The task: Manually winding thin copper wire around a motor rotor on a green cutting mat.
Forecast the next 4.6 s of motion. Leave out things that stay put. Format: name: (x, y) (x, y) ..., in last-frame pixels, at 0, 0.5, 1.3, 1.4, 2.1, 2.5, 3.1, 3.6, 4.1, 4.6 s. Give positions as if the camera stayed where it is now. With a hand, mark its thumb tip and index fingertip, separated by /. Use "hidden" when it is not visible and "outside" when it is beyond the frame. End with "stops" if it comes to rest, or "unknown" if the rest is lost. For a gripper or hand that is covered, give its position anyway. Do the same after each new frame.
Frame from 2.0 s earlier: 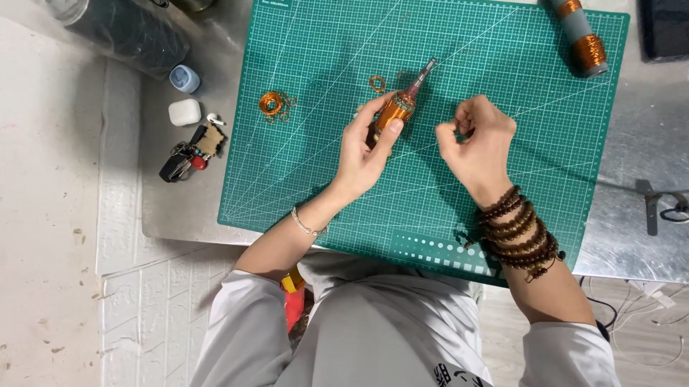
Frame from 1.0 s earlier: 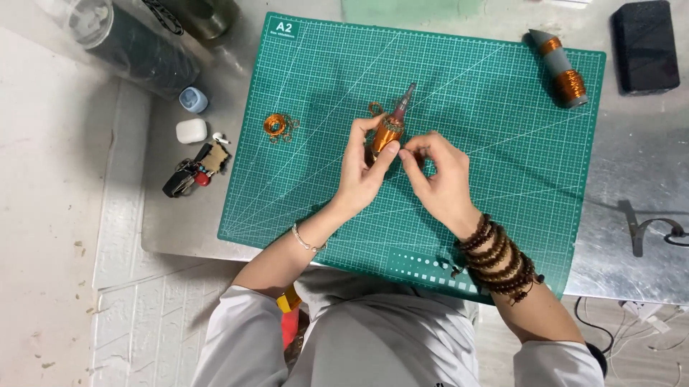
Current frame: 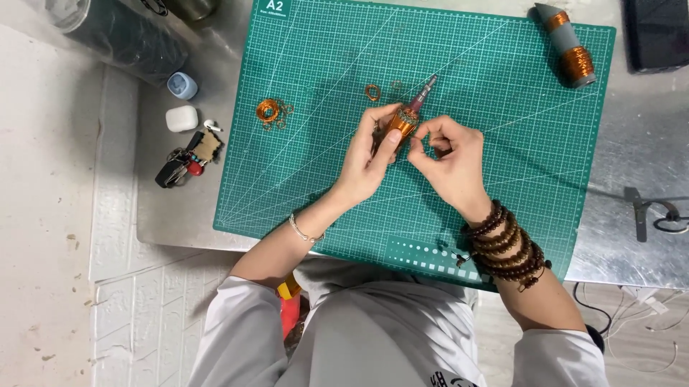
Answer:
copper-wound motor rotor: (405, 121) (403, 122) (380, 108) (372, 106) (360, 100) (329, 88) (303, 73) (279, 67) (266, 64) (281, 73)
gray tube spool of copper wire: (566, 43) (566, 43) (566, 43) (566, 43) (566, 43) (566, 43) (566, 43) (558, 66) (554, 82) (552, 96)
left hand: (395, 133)/(397, 107) (392, 134)/(397, 109) (369, 118)/(377, 94) (362, 115)/(370, 87) (348, 106)/(358, 81) (318, 93)/(328, 69) (290, 82)/(298, 57) (266, 73)/(272, 54) (252, 73)/(261, 50) (272, 79)/(278, 59)
right hand: (415, 139)/(415, 139) (437, 128)/(437, 132) (487, 106)/(486, 107) (493, 105)/(492, 104) (506, 100)/(507, 98) (510, 94)/(514, 97) (526, 89)/(527, 96) (550, 83)/(549, 93) (561, 83)/(559, 93) (536, 81)/(544, 95)

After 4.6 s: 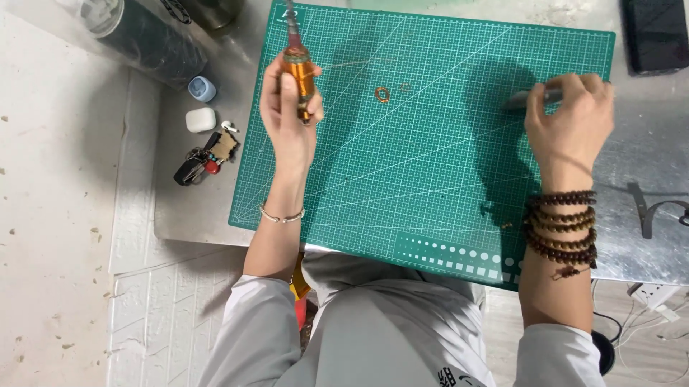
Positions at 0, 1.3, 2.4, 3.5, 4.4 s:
copper-wound motor rotor: (299, 73) (401, 121) (400, 128) stops
left hand: (290, 79)/(297, 60) (392, 125)/(406, 109) (389, 129)/(405, 120) stops
right hand: (540, 83)/(548, 95) (412, 131)/(416, 128) (409, 134)/(414, 135) stops

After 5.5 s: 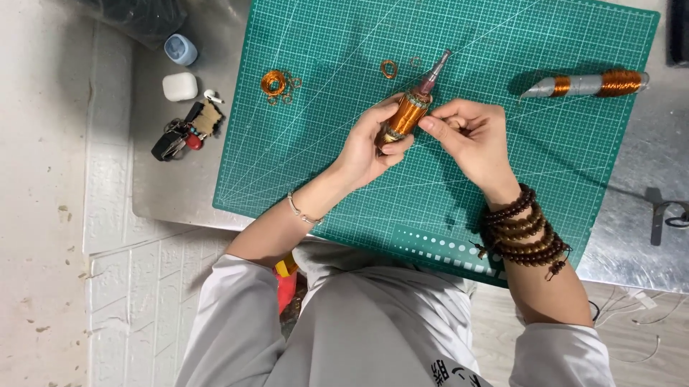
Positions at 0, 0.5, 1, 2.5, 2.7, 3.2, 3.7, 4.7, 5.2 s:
left hand: (397, 104)/(416, 98) (398, 103)/(420, 87) (403, 117)/(420, 89) (392, 122)/(403, 106) (391, 123)/(404, 106) (394, 119)/(408, 105) (398, 112)/(415, 103) (387, 100)/(400, 93) (390, 102)/(402, 97)

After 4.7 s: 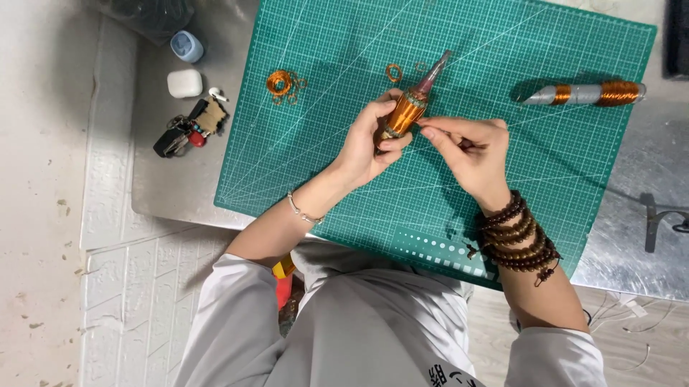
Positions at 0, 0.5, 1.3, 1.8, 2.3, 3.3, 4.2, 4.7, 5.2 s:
copper-wound motor rotor: (407, 112) (408, 114) (415, 114) (417, 113) stops
left hand: (393, 103)/(405, 97) (396, 105)/(407, 101) (408, 105)/(418, 110) (405, 104)/(427, 100) (412, 110)/(430, 102) (406, 105)/(432, 99) (411, 109)/(430, 89) (410, 110)/(425, 98) (407, 104)/(430, 103)
right hand: (424, 130)/(421, 122) (430, 123)/(424, 125) (423, 123)/(424, 128) (431, 117)/(430, 121) (426, 123)/(427, 128) (426, 119)/(428, 125) (430, 120)/(430, 128) (429, 118)/(428, 128) (424, 122)/(426, 132)

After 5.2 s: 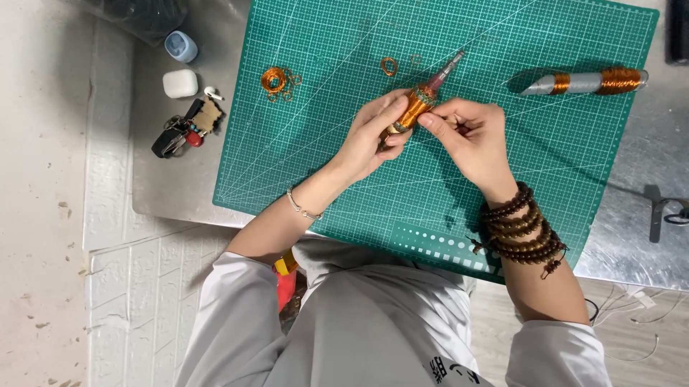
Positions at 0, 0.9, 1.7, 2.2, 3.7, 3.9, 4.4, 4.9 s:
copper-wound motor rotor: (417, 105) (416, 106) (418, 103) (412, 112) (425, 115) stops
left hand: (403, 98)/(427, 96) (401, 100)/(424, 90) (415, 120)/(421, 88) (423, 128)/(417, 93) stops
right hand: (421, 115)/(423, 125) (421, 116)/(422, 123) (426, 120)/(426, 126) (421, 129)/(421, 132) (429, 125)/(432, 93) (427, 127)/(432, 96) (423, 128)/(432, 99) (425, 124)/(431, 101)

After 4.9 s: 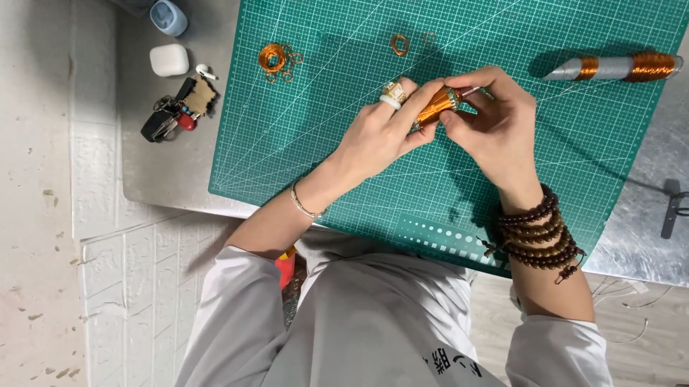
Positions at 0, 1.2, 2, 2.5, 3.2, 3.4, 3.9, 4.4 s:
copper-wound motor rotor: (438, 103) (426, 81) (429, 97) (429, 99) (436, 87) (434, 85) (426, 86) (427, 92)
left hand: (435, 119)/(435, 86) (427, 97)/(438, 77) (418, 91)/(442, 91) (419, 87)/(443, 97) (422, 89)/(430, 84) (423, 91)/(428, 86) (413, 81)/(434, 71) (421, 91)/(441, 87)
right hand: (439, 110)/(448, 85) (438, 97)/(441, 102) (433, 111)/(448, 107) (429, 115)/(437, 80) (435, 99)/(447, 103) (430, 98)/(443, 96) (434, 95)/(443, 99) (431, 100)/(438, 106)

